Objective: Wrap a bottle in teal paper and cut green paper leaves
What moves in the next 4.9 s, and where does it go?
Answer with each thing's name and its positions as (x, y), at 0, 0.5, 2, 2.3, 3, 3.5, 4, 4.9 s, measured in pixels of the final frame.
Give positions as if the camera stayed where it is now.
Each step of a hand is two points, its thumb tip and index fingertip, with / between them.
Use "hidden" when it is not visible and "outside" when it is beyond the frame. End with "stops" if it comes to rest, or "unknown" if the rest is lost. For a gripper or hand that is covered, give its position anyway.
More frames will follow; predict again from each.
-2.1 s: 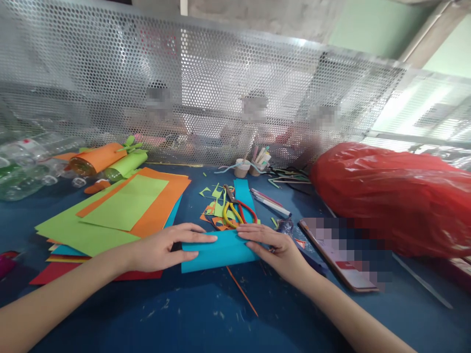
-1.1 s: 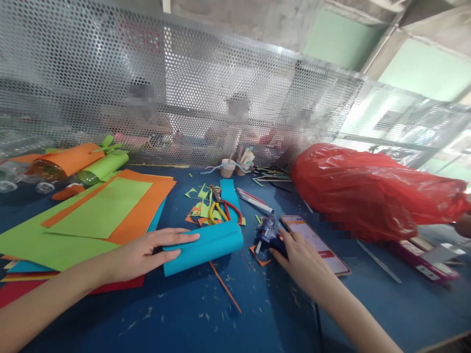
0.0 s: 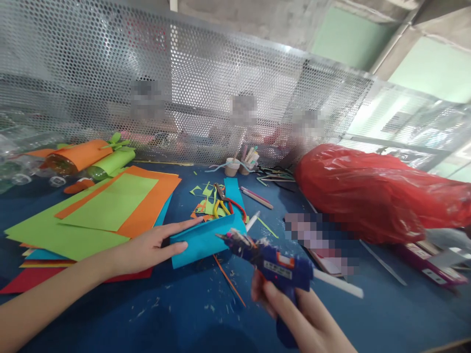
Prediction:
blue hot glue gun: (277, 273) (219, 265) (273, 251) (282, 246) (251, 256) (218, 257) (213, 258) (266, 239)
left hand: (187, 245)/(200, 219) (190, 248)/(204, 224) stops
right hand: (264, 279)/(256, 288) (213, 275)/(212, 282) (260, 257)/(284, 287) (269, 253)/(288, 279) (243, 263)/(262, 292) (214, 269)/(229, 292) (212, 269)/(227, 291) (256, 251)/(278, 277)

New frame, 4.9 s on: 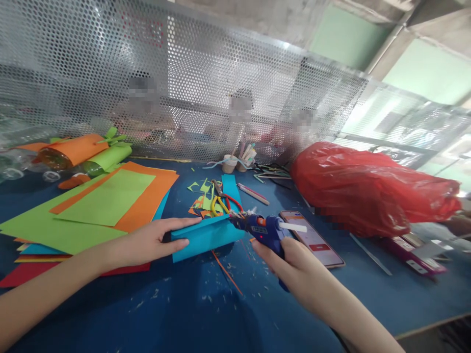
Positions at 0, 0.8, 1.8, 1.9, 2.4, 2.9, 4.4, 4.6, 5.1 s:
blue hot glue gun: (263, 230) (250, 230) (305, 217) (292, 225) (275, 229) (268, 218) stops
left hand: (189, 241)/(201, 220) (189, 241)/(201, 220) (190, 240)/(201, 220) (190, 240)/(201, 220) (189, 241)/(200, 221) (189, 241)/(201, 221) (187, 249)/(200, 238) (187, 251)/(200, 238) (184, 240)/(203, 234)
right hand: (253, 242)/(274, 267) (242, 242)/(264, 267) (285, 226)/(290, 239) (280, 229)/(283, 225) (267, 232)/(264, 208) (233, 247)/(219, 209) (232, 246)/(222, 230) stops

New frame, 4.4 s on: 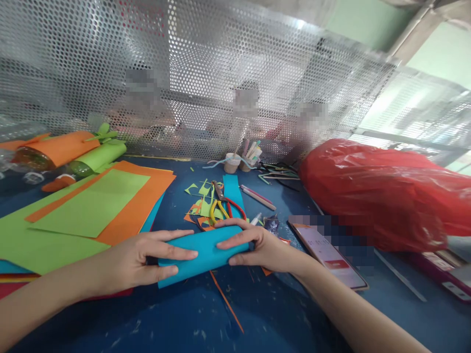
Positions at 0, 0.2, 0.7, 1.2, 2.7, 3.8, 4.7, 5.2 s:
bottle wrapped in teal paper: (202, 254) (203, 254) (202, 253) (202, 254) (205, 241) stops
blue hot glue gun: (275, 231) (275, 231) (275, 231) (275, 231) (251, 310) hidden (220, 295) (244, 275)
left hand: (176, 271)/(193, 256) (174, 276)/(192, 256) (173, 261)/(196, 252) (156, 262)/(192, 241) (175, 246)/(192, 227) (171, 241)/(193, 227) stops
right hand: (231, 269)/(219, 249) (231, 268)/(219, 249) (232, 266)/(219, 247) (231, 260)/(220, 236) (237, 342)/(233, 297) unknown

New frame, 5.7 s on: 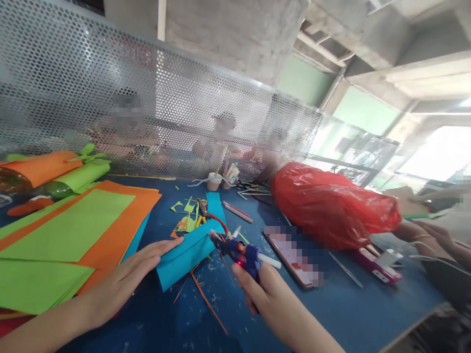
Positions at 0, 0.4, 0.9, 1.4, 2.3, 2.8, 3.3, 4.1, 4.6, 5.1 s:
blue hot glue gun: (240, 260) (250, 250) (254, 257) (257, 264) stops
left hand: (158, 255)/(178, 242) (157, 256)/(177, 243) (156, 265)/(176, 243) (160, 258)/(179, 245) (169, 273)/(186, 250) (163, 268)/(184, 247) (157, 272)/(186, 247) (159, 273)/(185, 245) (160, 268)/(184, 245) (163, 272)/(184, 245)

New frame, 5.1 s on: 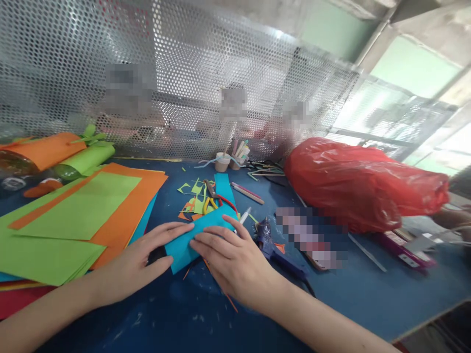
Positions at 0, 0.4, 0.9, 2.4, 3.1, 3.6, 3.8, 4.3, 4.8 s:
blue hot glue gun: (272, 248) (272, 248) (272, 248) (272, 248) (272, 248) (272, 248) (272, 248) (271, 248) (233, 305)
right hand: (206, 256)/(190, 246) (235, 222)/(224, 223) (243, 215)/(228, 213) (240, 217)/(226, 215) (239, 217)/(225, 214) (253, 212)/(241, 209) (269, 243)/(271, 236) (282, 258)/(273, 242) (232, 311)/(230, 298)

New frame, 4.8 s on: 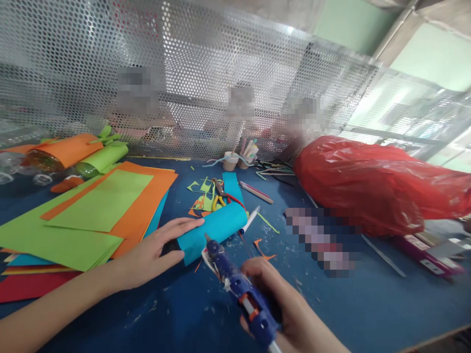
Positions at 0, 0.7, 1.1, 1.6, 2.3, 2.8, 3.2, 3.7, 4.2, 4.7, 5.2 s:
blue hot glue gun: (245, 296) (226, 308) (221, 303) (219, 306) (219, 307) (219, 308) (221, 306) (216, 309) (225, 301) (225, 304) (218, 309)
left hand: (183, 247)/(202, 223) (182, 237)/(201, 222) (181, 238)/(200, 222) (182, 238)/(200, 222) (181, 238)/(200, 223) (181, 237)/(200, 222) stops
right hand: (243, 303)/(241, 291) (223, 319)/(224, 304) (222, 320)/(221, 307) (223, 322)/(217, 304) (221, 325)/(219, 308) (223, 322)/(223, 313) (224, 319)/(223, 308) (221, 328)/(220, 311) (228, 310)/(228, 305) (228, 319)/(228, 308) (217, 321)/(219, 308)

